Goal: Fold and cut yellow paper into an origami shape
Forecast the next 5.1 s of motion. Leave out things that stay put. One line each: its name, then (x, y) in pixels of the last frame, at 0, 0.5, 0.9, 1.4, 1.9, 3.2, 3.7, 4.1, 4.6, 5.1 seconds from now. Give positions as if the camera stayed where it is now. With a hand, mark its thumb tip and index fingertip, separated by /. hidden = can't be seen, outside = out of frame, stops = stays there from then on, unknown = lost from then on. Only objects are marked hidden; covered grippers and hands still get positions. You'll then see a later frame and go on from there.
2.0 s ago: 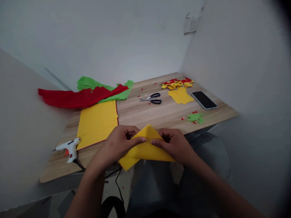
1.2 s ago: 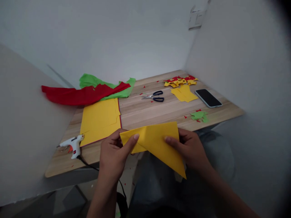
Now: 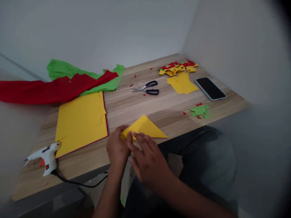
folded yellow paper sheet: (143, 127) (144, 126) (143, 128) (142, 127) (142, 128) (147, 137) (144, 134) (150, 133) (150, 132) (156, 129)
left hand: (129, 131)/(127, 127) (135, 149)/(134, 133) (135, 150)/(130, 134) (149, 153)/(148, 135) (143, 151)/(142, 135) (138, 152)/(141, 148) (147, 149)/(143, 149) (144, 143)/(148, 138) (139, 138)/(140, 133) (143, 139)/(147, 126)
right hand: (133, 155)/(130, 140) (138, 149)/(134, 134) (159, 157)/(154, 141) (160, 156)/(154, 142) (153, 134)/(155, 124) (164, 143)/(157, 139) (156, 138)/(154, 127) (156, 142)/(152, 126) (168, 139)/(156, 133) (171, 127)/(166, 125)

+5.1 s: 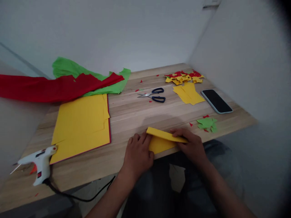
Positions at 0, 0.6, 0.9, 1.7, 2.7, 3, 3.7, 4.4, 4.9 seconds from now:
folded yellow paper sheet: (162, 140) (160, 144) (160, 143) (163, 145) (166, 179) (170, 200) (167, 159) (164, 190) (173, 172)
left hand: (147, 150)/(152, 136) (145, 149)/(157, 135) (145, 150)/(157, 135) (150, 148)/(162, 138) (173, 177)/(162, 157) (175, 194)/(155, 157) (140, 154)/(130, 142) (169, 164)/(162, 153) (184, 209)/(176, 153)
right hand: (178, 139)/(173, 137) (174, 149)/(168, 149) (176, 150)/(168, 149) (174, 155)/(168, 145) (188, 176)/(191, 183) (190, 179)/(201, 191) (184, 156)/(183, 162) (168, 169)/(160, 147) (181, 159)/(170, 153)

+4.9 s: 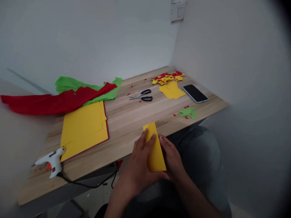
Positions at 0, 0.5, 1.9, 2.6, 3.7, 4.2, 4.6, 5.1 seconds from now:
folded yellow paper sheet: (155, 148) (153, 150) (151, 148) (145, 143) (151, 160) (148, 152) (147, 150) (151, 148)
left hand: (165, 173)/(156, 135) (161, 169)/(157, 141) (153, 159)/(153, 140) (146, 134)/(146, 123) (154, 139)/(153, 125) (146, 131)/(143, 124) (145, 129)/(143, 123) (143, 130)/(146, 124)
right hand: (159, 137)/(153, 136) (157, 141)/(154, 136) (150, 149)/(149, 139) (152, 132)/(153, 125) (153, 142)/(153, 146) (149, 133)/(150, 136) (147, 131)/(151, 135) (152, 130)/(153, 133)

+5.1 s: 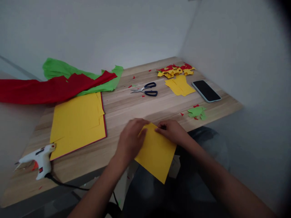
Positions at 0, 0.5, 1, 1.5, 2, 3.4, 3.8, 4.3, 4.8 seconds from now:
folded yellow paper sheet: (156, 151) (156, 150) (155, 150) (156, 149) (154, 150) (146, 142) (141, 137) (136, 131) (135, 130)
left hand: (148, 130)/(151, 124) (156, 166)/(147, 140) (127, 158)/(129, 139) (148, 139)/(151, 125) (155, 152)/(150, 134) (146, 143)/(146, 130) (137, 136)/(145, 129) (136, 117)/(140, 112) (142, 119)/(144, 113)
right hand: (157, 130)/(158, 133) (159, 130)/(161, 133) (160, 130)/(162, 133) (161, 130)/(163, 133) (160, 131)/(162, 133) (153, 136)/(156, 125) (148, 116)/(147, 118) (151, 122)/(144, 118) (159, 117)/(151, 115)

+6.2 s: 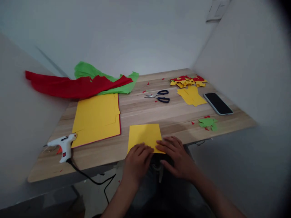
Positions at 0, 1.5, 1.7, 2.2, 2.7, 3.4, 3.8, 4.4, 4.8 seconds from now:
folded yellow paper sheet: (145, 138) (156, 150) (157, 152) (148, 139) (146, 138) (152, 148) (155, 155) (145, 128) (143, 129)
left hand: (153, 153)/(155, 150) (148, 136)/(144, 141) (153, 131)/(149, 135) (143, 122)/(140, 125) (141, 123)/(139, 125) (145, 139)/(140, 133) (147, 140)/(142, 136) (156, 146)/(158, 135) (154, 153)/(155, 140)
right hand: (162, 158)/(156, 146) (167, 126)/(166, 127) (156, 132)/(159, 138) (170, 122)/(168, 124) (152, 140)/(157, 126) (170, 129)/(172, 133) (175, 135)/(180, 142) (180, 124)/(175, 122) (158, 132)/(157, 124)

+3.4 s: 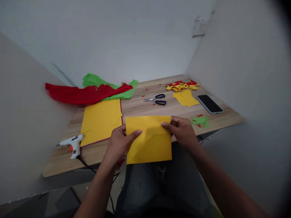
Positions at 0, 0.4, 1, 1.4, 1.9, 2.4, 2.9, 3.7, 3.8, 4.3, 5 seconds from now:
folded yellow paper sheet: (149, 139) (151, 144) (144, 127) (142, 129) (142, 130) (144, 125) (148, 128) (146, 127) (147, 127) (144, 125) (158, 112)
left hand: (143, 132)/(139, 128) (144, 132)/(141, 131) (154, 143)/(156, 133) (152, 149)/(153, 138) (152, 146)/(154, 138) (148, 113)/(150, 112) (147, 112)/(148, 112) (146, 114)/(148, 111) (148, 115)/(148, 111) (155, 122)/(155, 117) (149, 117)/(152, 117)
right hand: (162, 124)/(165, 128) (167, 128)/(172, 134) (173, 122)/(170, 120) (156, 131)/(155, 124) (153, 112)/(152, 109) (157, 112)/(152, 109) (155, 113)/(147, 111) (168, 128)/(159, 124) (170, 130)/(161, 126) (163, 116)/(161, 115) (160, 128)/(158, 125)

